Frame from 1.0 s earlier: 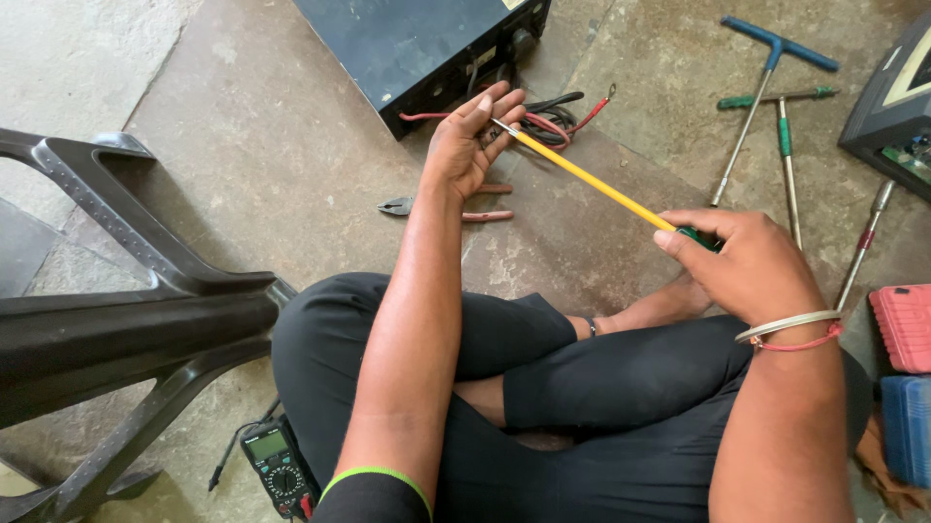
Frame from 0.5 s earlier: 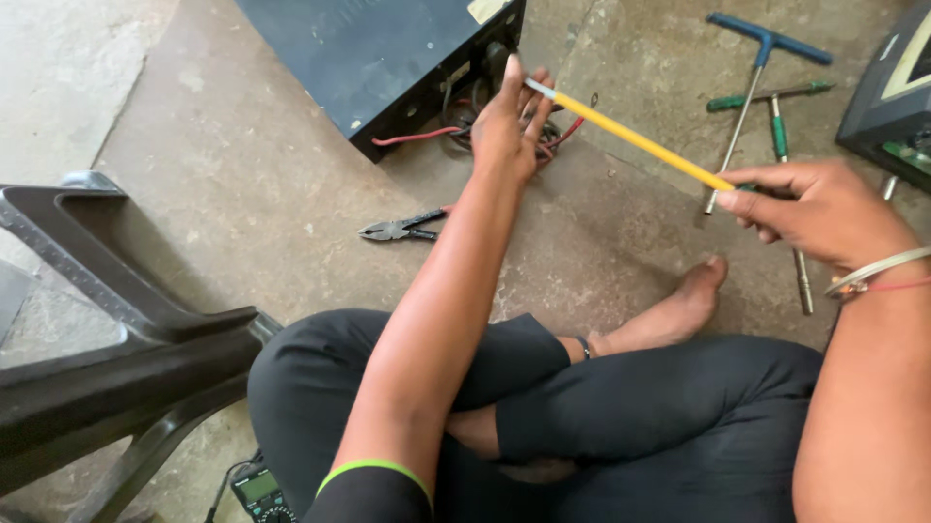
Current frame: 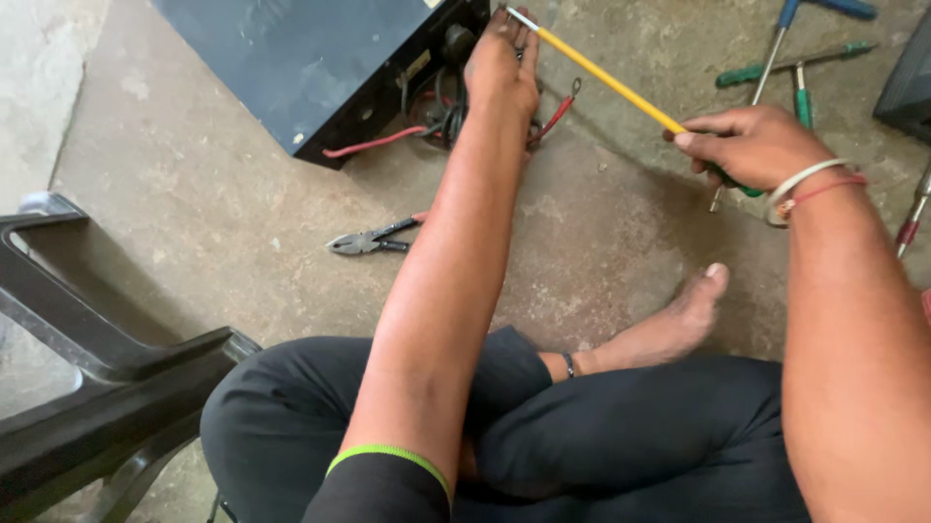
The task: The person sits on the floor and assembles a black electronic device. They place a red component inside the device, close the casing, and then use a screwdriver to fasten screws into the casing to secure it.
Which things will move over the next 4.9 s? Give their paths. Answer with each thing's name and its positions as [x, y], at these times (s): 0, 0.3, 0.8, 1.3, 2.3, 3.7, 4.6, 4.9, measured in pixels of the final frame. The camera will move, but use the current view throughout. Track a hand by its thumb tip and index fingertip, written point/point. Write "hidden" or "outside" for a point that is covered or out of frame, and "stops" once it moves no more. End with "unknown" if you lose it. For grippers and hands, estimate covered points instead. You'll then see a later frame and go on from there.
long yellow screwdriver with green handle: [637, 102] [619, 110] [616, 106] [608, 100] [607, 117] stops
left hand: [503, 24]/[507, 8] [495, 47]/[497, 26] [495, 48]/[498, 26] [490, 49]/[495, 35] [539, 59]/[555, 81] [556, 70]/[556, 97] [553, 68]/[569, 84] [565, 68]/[560, 94]
right hand: [681, 145]/[681, 138] [664, 147]/[663, 142] [659, 146]/[660, 139] [652, 145]/[661, 124] [660, 139]/[655, 166] [641, 159]/[648, 177] [636, 158]/[640, 185] [642, 146]/[635, 185]

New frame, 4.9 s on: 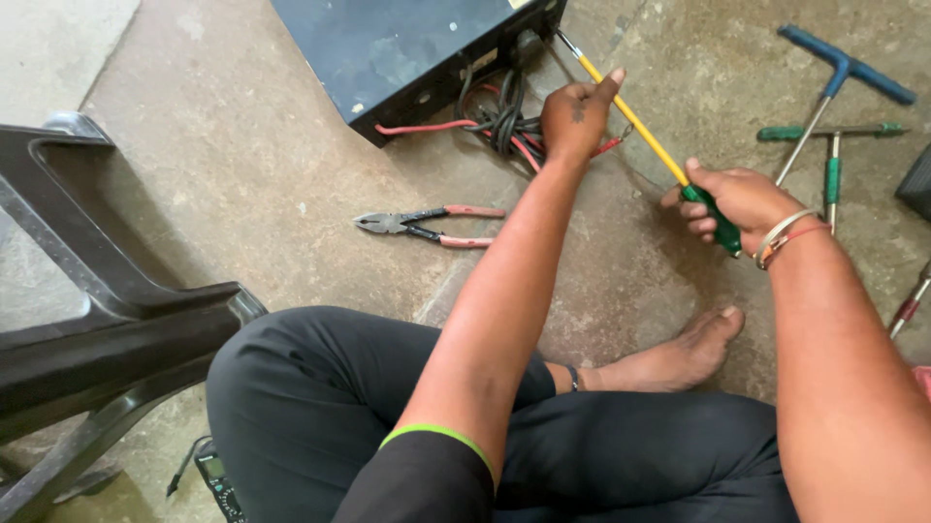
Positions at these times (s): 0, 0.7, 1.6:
long yellow screwdriver with green handle: [650, 141] [640, 137] [630, 136]
right hand: [683, 168]/[669, 205] [659, 171]/[672, 192] [648, 153]/[661, 192]

